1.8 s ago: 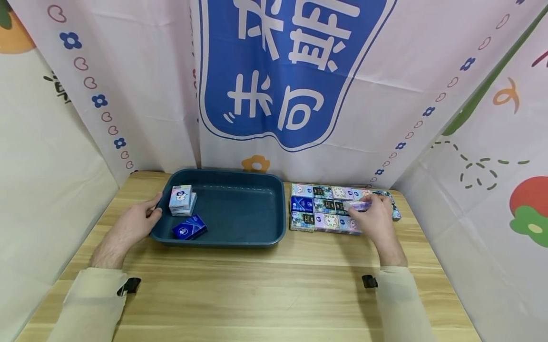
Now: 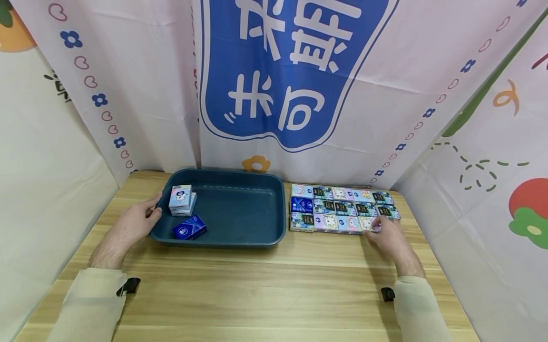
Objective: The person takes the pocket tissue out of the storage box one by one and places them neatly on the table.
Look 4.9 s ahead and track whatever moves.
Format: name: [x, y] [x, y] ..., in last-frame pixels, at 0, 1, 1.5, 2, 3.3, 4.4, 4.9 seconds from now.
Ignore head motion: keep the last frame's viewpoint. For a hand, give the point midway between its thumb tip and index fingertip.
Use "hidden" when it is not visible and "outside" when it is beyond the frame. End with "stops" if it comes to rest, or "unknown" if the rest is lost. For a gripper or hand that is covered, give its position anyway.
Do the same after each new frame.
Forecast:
dark blue tissue pack: [189, 228] [189, 228] [189, 228] [189, 228] [186, 230] [206, 220] [208, 219]
right hand: [361, 230] [312, 202] [274, 199] [238, 203] [181, 231] [195, 225] [200, 221]

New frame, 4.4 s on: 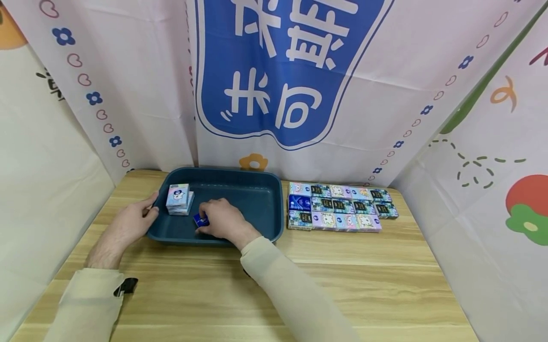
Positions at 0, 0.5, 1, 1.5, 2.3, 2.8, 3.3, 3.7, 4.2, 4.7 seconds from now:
dark blue tissue pack: [203, 219] [206, 218] [222, 209] [243, 199] [283, 193] [312, 193] [342, 195] [364, 199] [384, 204] [395, 215]
right hand: [193, 224] [197, 221] [209, 210] [230, 200] [269, 191] [297, 190] [325, 191] [346, 195] [366, 199] [379, 212]

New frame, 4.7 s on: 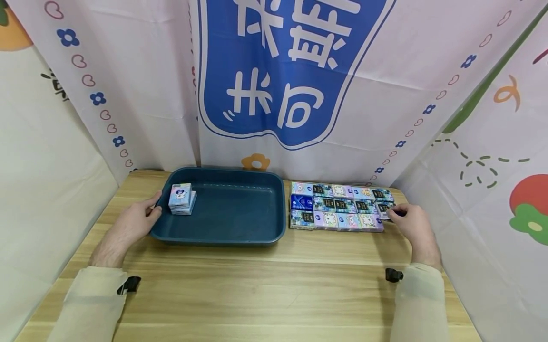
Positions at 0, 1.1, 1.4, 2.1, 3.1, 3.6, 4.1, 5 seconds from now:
right hand: [381, 212] [381, 222] [379, 225] [366, 209] [272, 194] [233, 196] [205, 201] [185, 198]

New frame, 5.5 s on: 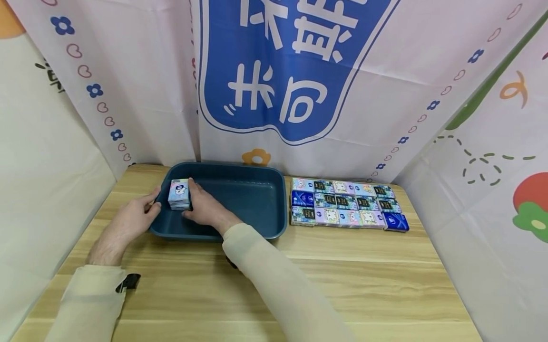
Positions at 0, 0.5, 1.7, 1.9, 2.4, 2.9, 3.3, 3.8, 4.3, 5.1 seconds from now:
light blue cartoon tissue pack: [179, 191] [178, 196] [212, 205] [212, 206] [229, 202] [251, 202] [268, 200] [289, 200] [307, 208] [304, 228]
light blue cartoon tissue pack: [181, 204] [180, 208] [211, 212] [213, 212] [219, 210] stops
right hand: [180, 194] [179, 196] [202, 206] [203, 207] [216, 202] [237, 201] [252, 199] [274, 198] [290, 207] [287, 228]

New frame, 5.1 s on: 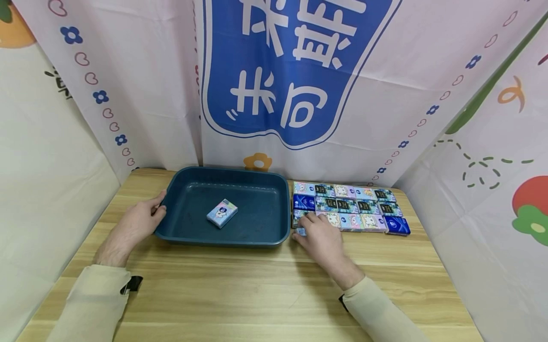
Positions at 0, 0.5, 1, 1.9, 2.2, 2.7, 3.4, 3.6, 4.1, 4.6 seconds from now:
light blue cartoon tissue pack: [222, 213] [222, 213] [222, 213] [222, 213] [222, 213] [220, 214] [215, 217] [213, 217] [220, 218] [234, 214]
right hand: [288, 231] [290, 242] [294, 242] [254, 215] [238, 213] [214, 216] [205, 219] [203, 218] [209, 219] [221, 215]

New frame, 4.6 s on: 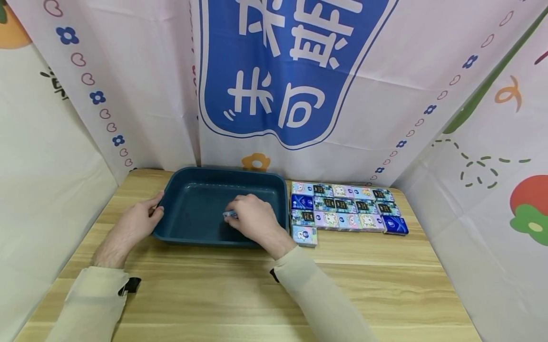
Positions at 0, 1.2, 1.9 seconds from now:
light blue cartoon tissue pack: [232, 215] [297, 213] hidden
right hand: [219, 216] [282, 213] unknown

